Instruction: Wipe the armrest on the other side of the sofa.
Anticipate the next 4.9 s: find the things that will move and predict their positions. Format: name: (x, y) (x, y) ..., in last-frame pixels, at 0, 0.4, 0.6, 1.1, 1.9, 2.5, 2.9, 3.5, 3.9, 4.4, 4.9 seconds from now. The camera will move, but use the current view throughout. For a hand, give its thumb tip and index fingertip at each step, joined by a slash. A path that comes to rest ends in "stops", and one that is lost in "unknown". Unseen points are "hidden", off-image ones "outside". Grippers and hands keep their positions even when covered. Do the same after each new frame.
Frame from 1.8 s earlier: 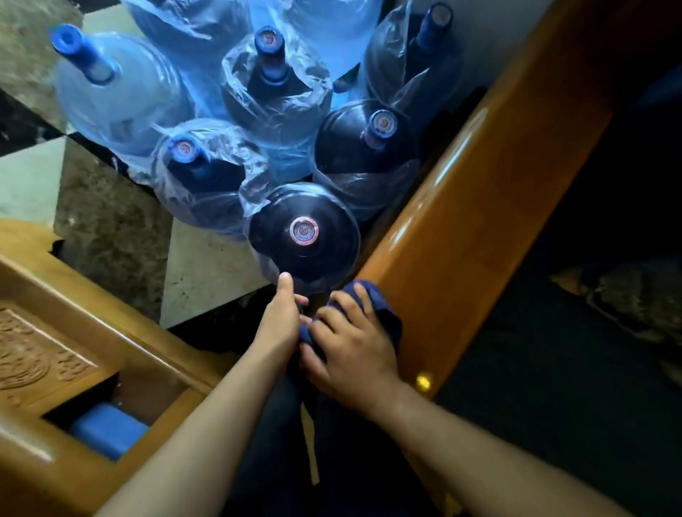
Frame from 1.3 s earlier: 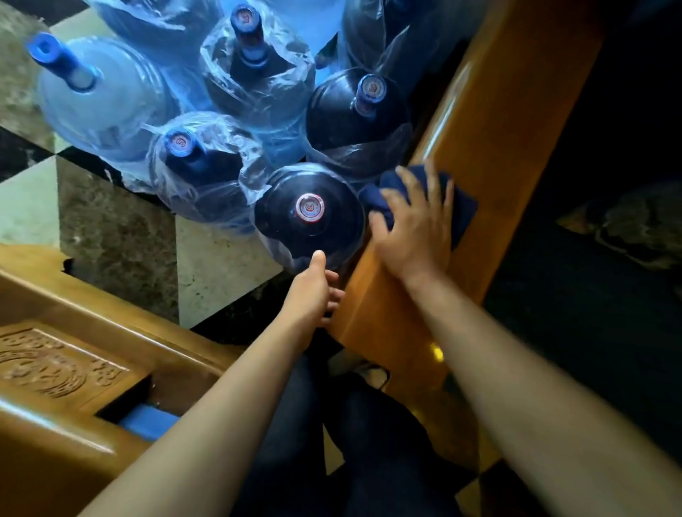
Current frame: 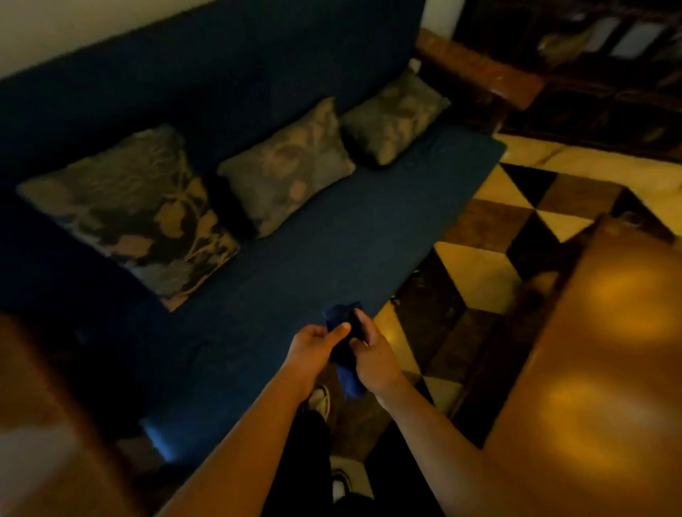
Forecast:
dark blue rag: (345, 343) (410, 247) (459, 220) (539, 164) (533, 91) (508, 100) (469, 95) (492, 83) (495, 77) (515, 86) (500, 74)
left hand: (351, 322)/(337, 338) (414, 240)/(411, 236) (462, 222)/(460, 218) (540, 155)/(536, 156) (521, 93)/(514, 91) (497, 107)/(495, 113) (469, 100)/(475, 99) (464, 92)/(473, 97) (466, 91)/(475, 96) (469, 93)/(479, 93) (453, 84)/(467, 87)
right hand: (354, 341)/(354, 315) (420, 244)/(432, 232) (471, 203)/(463, 216) (560, 139)/(562, 148) (547, 74)/(545, 80) (508, 109)/(499, 96) (469, 102)/(462, 101) (487, 90)/(481, 77) (498, 70)/(494, 78) (512, 84)/(510, 81) (497, 77)/(489, 69)

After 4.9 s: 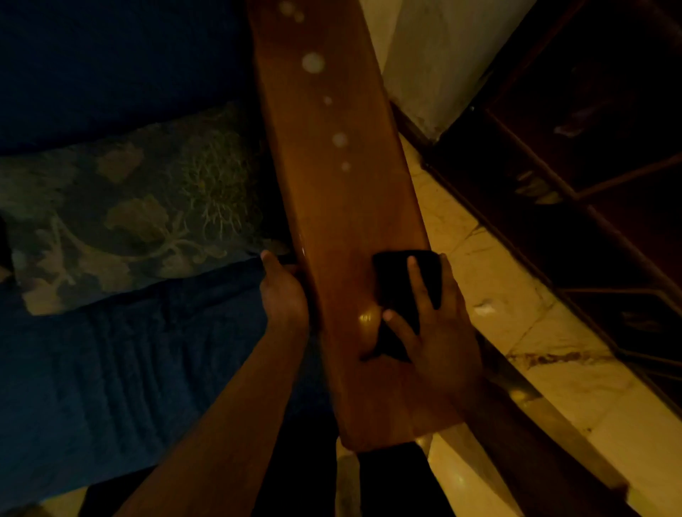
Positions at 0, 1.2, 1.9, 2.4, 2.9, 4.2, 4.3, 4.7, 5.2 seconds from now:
dark blue rag: (405, 298) (407, 147) (279, 162) (298, 47) (287, 69) (344, 2) outside (282, 161) (310, 316)
left hand: (266, 245)/(308, 269) (260, 234)/(293, 247) (243, 241)/(274, 241) (241, 156)/(282, 166) (214, 93)/(249, 124) (231, 121)/(265, 150) (234, 139)/(266, 166) (279, 274)/(308, 270) (283, 405)/(320, 389)
right hand: (383, 306)/(409, 254) (395, 133)/(396, 146) (268, 204)/(274, 187) (292, 76)/(278, 32) (288, 91)/(252, 60) unknown

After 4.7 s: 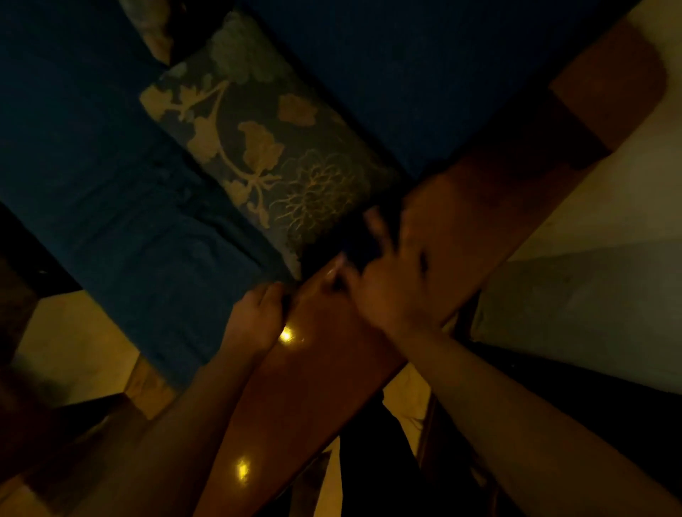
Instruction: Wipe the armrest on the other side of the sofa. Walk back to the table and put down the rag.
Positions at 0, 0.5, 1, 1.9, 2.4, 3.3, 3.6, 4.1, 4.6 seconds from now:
dark blue rag: (371, 237) (249, 331) (176, 384) (238, 482) outside hidden hidden hidden hidden
left hand: (273, 285)/(289, 307) (156, 350)/(187, 374) (86, 421)/(135, 413) outside/(205, 499) outside unknown
right hand: (345, 261)/(359, 249) (229, 377)/(249, 367) (148, 402)/(186, 380) outside/(220, 486) outside unknown

